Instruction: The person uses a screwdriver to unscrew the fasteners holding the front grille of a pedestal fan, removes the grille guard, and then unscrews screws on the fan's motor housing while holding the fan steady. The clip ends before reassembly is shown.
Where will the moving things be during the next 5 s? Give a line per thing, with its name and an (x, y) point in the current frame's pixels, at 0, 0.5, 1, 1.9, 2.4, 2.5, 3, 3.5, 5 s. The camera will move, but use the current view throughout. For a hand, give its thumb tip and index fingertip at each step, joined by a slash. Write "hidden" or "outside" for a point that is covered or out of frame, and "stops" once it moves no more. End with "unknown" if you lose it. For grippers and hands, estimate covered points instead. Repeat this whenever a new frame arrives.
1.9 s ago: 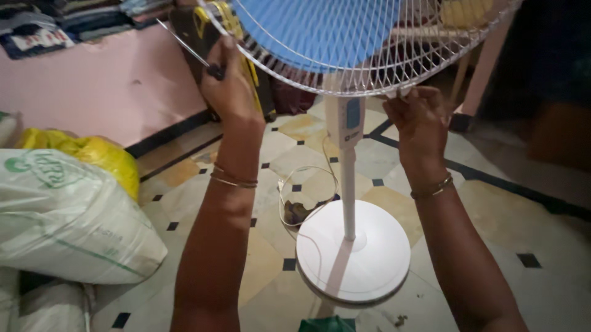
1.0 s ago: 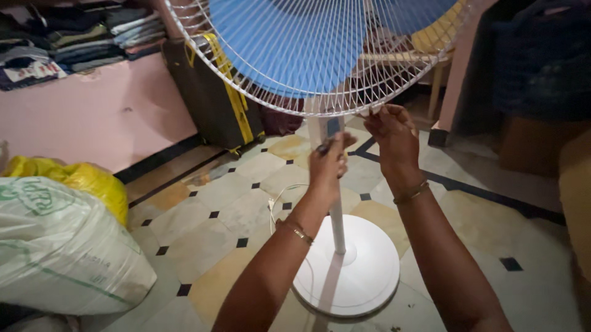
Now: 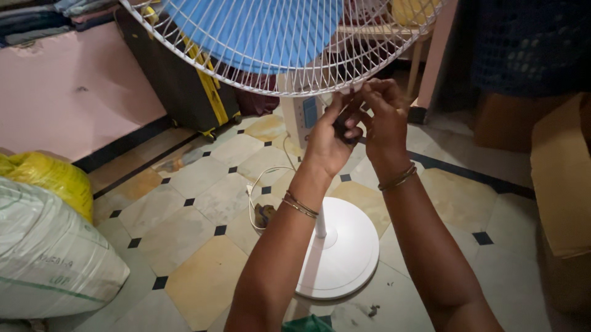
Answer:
black-handled screwdriver: (340, 127) (339, 119) (337, 117) (333, 123) (333, 128) (333, 128) (327, 117) (321, 111) (318, 114)
left hand: (335, 94)/(353, 92) (340, 94)/(353, 89) (339, 95)/(352, 92) (334, 98)/(340, 100) (335, 97)/(345, 93) (335, 99)/(346, 95) (336, 97)/(342, 96) (356, 90)/(343, 84) (346, 89)/(334, 95)
right hand: (368, 86)/(370, 88) (371, 86)/(364, 85) (368, 87)/(361, 89) (362, 88)/(362, 87) (363, 92)/(361, 91) (363, 90)/(362, 88) (364, 90)/(365, 89) (360, 88)/(362, 88) (354, 89)/(353, 90)

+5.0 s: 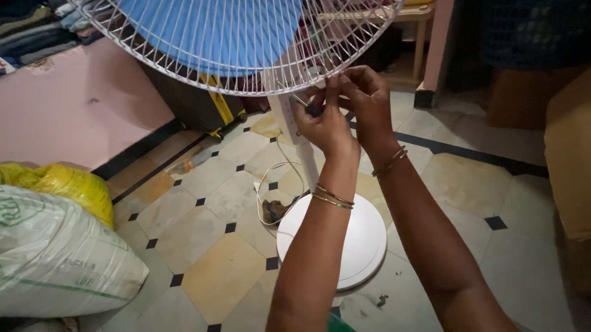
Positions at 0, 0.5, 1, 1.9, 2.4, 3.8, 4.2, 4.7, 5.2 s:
black-handled screwdriver: (307, 106) (307, 107) (308, 110) (305, 108) (306, 107) (309, 107) (314, 130) (305, 123) (288, 110)
left hand: (332, 78)/(322, 85) (330, 81)/(321, 85) (333, 82)/(321, 87) (331, 83)/(322, 85) (332, 83)/(323, 87) (335, 80)/(326, 86) (323, 127)/(331, 124) (305, 129)/(301, 116) (284, 121)/(277, 109)
right hand: (342, 77)/(341, 78) (343, 82)/(342, 70) (351, 78)/(346, 80) (345, 73)/(339, 79) (344, 76)/(342, 77) (347, 78)/(348, 76) (348, 75)/(348, 74) (361, 73)/(360, 67) (365, 74)/(360, 67)

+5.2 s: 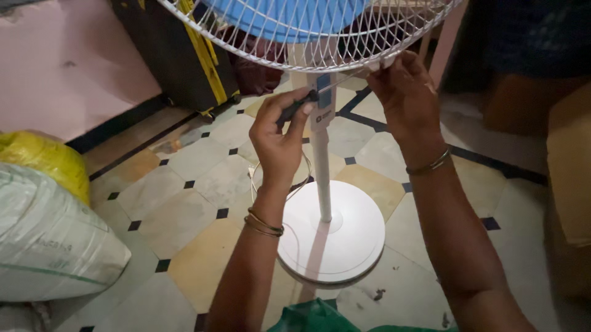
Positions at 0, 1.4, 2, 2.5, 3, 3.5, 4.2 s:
left hand: (310, 106)/(303, 92) (306, 105)/(300, 102) (307, 101)/(305, 113) (307, 101)/(300, 105) (311, 104)/(302, 108) (308, 101)/(298, 101) (315, 103)/(309, 100)

